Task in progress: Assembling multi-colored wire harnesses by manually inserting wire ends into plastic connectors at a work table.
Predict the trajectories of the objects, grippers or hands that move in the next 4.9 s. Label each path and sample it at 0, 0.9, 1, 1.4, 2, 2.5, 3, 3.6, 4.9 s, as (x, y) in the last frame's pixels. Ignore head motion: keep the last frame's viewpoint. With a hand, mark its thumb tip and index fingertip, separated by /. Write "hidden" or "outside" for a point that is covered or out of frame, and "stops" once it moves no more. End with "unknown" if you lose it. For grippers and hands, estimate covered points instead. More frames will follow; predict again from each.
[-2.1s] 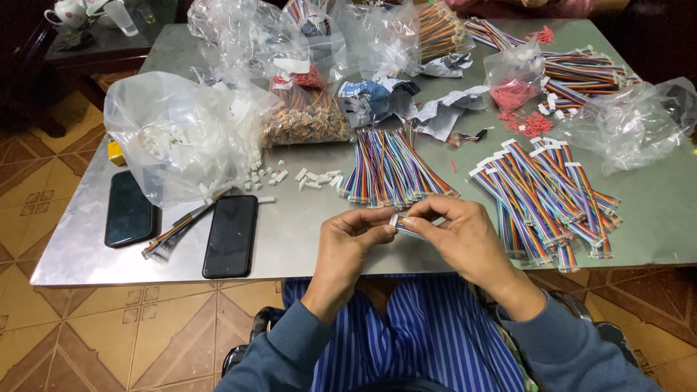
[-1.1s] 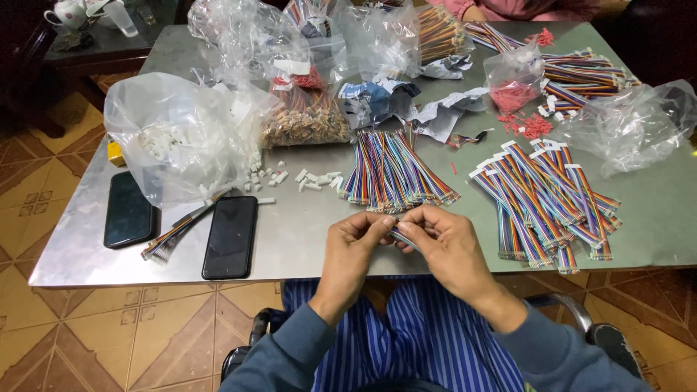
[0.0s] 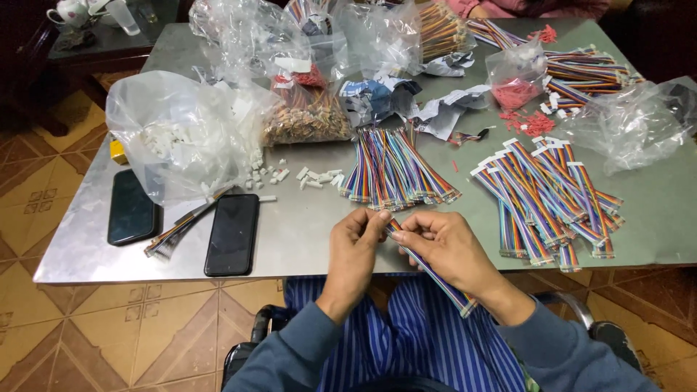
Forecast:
rainbow ribbon cable: hidden (423, 172) (420, 175) (401, 187) (404, 192) (384, 184) (394, 188) (424, 208) (431, 261)
left hand: (386, 213)/(390, 230) (378, 215)/(381, 210) (377, 214)/(380, 209) (392, 217)/(388, 209) (402, 239)/(396, 218) (391, 230)/(373, 197) (397, 231)/(376, 193) (413, 257)/(401, 210) (394, 222)/(389, 223)
right hand: (397, 235)/(393, 237) (431, 189)/(441, 177) (429, 190)/(436, 178) (405, 202)/(406, 195) (394, 209)/(402, 213) (386, 225)/(388, 220) (387, 223)/(390, 219) (406, 204)/(412, 207) (392, 242)/(402, 242)

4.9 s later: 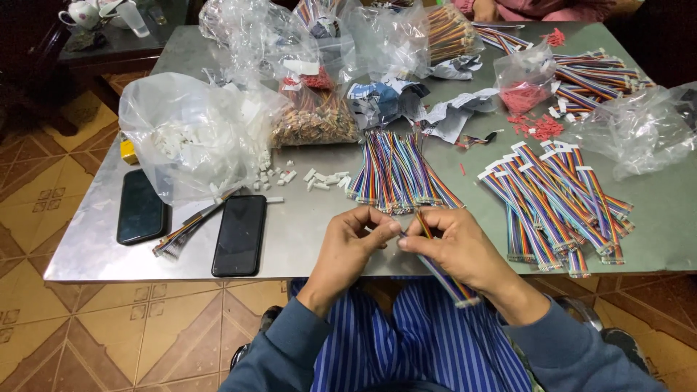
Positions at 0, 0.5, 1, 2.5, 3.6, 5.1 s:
rainbow ribbon cable: (438, 265) (429, 231) (436, 232) (430, 222) (424, 227) (421, 224)
small white plastic connector: (310, 185) (310, 185) hidden (396, 217) (398, 221) (399, 213)
left hand: (401, 226)/(395, 226) (392, 209)/(394, 216) (309, 189)/(303, 183) (393, 214)/(398, 203) (396, 229)/(398, 212) (396, 215)/(399, 220)
right hand: (399, 245)/(408, 245) (394, 221)/(400, 229) (411, 221)/(417, 226) (403, 224)/(414, 238) (406, 229)/(408, 234) (406, 224)/(405, 231)

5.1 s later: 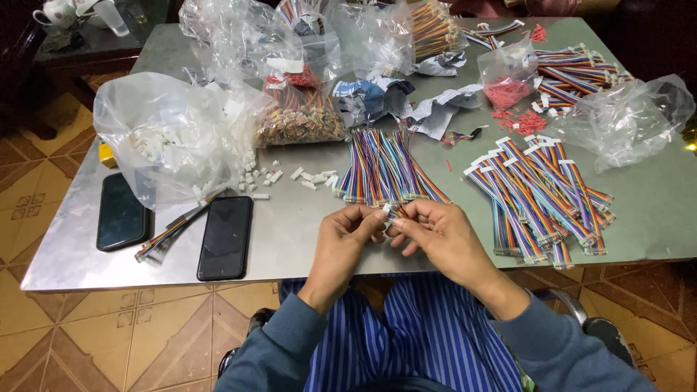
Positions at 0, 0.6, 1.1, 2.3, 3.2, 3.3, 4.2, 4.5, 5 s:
rainbow ribbon cable: (408, 221) (399, 222) (418, 199) (422, 198) (415, 261) (421, 262) (432, 248) stops
small white plastic connector: (387, 210) (388, 205) (415, 144) (428, 142) (376, 222) (381, 224) (385, 219) stops
left hand: (383, 213)/(387, 218) (383, 207)/(390, 219) (427, 253)/(424, 250) (421, 254)/(415, 254) (396, 222)/(393, 216) (398, 225)/(393, 221) (388, 220)/(389, 211) (379, 213)/(384, 203) (382, 213)/(387, 205)
right hand: (394, 221)/(393, 229) (390, 213)/(397, 225) (449, 163)/(421, 175) (424, 186)/(429, 186) (393, 234)/(397, 233) (392, 237)/(397, 236) (407, 216)/(407, 211) (403, 216)/(401, 216) (401, 219)/(400, 222)

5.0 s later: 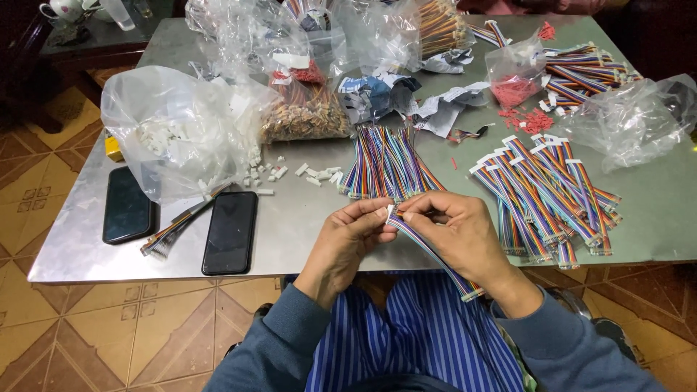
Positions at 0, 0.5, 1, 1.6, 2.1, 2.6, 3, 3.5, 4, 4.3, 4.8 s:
rainbow ribbon cable: (436, 250) (442, 255) (424, 233) (419, 228) (419, 229) (417, 229) (417, 228) (416, 231) (430, 259) (431, 253) (423, 259)
left hand: (387, 211)/(392, 202) (392, 213)/(396, 204) (395, 219)/(395, 206) (395, 218)/(395, 204) (396, 220)/(398, 204) (394, 218)/(395, 204) (388, 207)/(394, 203) (394, 207)/(401, 213) (390, 209)/(393, 220) (383, 196)/(394, 214) (387, 203)/(391, 220)
right hand: (406, 217)/(404, 220) (411, 216)/(409, 221) (411, 216)/(409, 223) (412, 215)/(407, 220) (409, 214)/(405, 218) (412, 216)/(406, 219) (408, 213)/(401, 215) (400, 211)/(393, 216) (401, 221)/(395, 222) (401, 223)/(397, 220) (393, 224)/(392, 228)

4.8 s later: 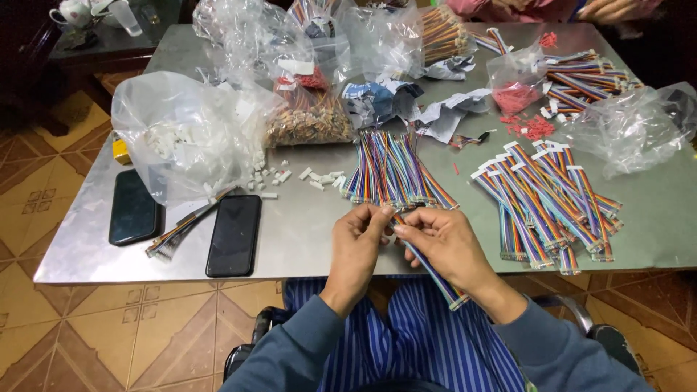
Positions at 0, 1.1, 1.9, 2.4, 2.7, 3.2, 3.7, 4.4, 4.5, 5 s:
rainbow ribbon cable: (426, 262) (420, 253) (442, 234) (518, 205) (522, 217) hidden hidden hidden hidden hidden
rainbow ribbon cable: hidden hidden hidden hidden hidden (414, 176) (374, 186) (392, 184) (395, 188) (420, 192)
small white plastic connector: (391, 217) (386, 205) (418, 183) (492, 145) (485, 166) hidden hidden hidden hidden hidden
left hand: (390, 207)/(394, 224) (392, 216)/(384, 190) (349, 205)/(346, 189) (360, 208)/(363, 197) (373, 209)/(375, 196) (377, 214)/(380, 201) (396, 220)/(389, 206) (393, 232)/(387, 195) (393, 227)/(383, 189) (402, 238)/(389, 187)
right hand: (396, 228)/(395, 232) (400, 230)/(401, 232) (425, 208)/(429, 211) (497, 171)/(501, 163) (492, 166)/(492, 165) (429, 177)/(427, 165) (396, 215)/(392, 212) (393, 224)/(396, 224) (396, 221)/(400, 223) (396, 227)/(399, 226)

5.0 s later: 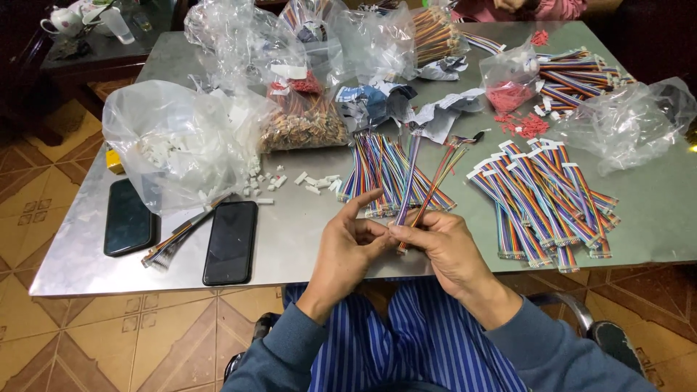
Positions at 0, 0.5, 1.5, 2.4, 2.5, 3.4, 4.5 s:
rainbow ribbon cable: (415, 194) (420, 204) (433, 230) (416, 279) (418, 277) (424, 272) (432, 247)
left hand: (398, 240)/(384, 189) (401, 254)/(391, 199) (410, 267)/(417, 230) (399, 223)/(394, 226) (400, 229)/(391, 228) (403, 226)/(397, 224) (390, 221)/(380, 203)
right hand: (392, 230)/(395, 228) (402, 216)/(407, 221) (425, 200)/(432, 208) (389, 248)/(398, 248) (387, 250)/(398, 249) (389, 250)/(401, 250) (398, 219)/(404, 228)

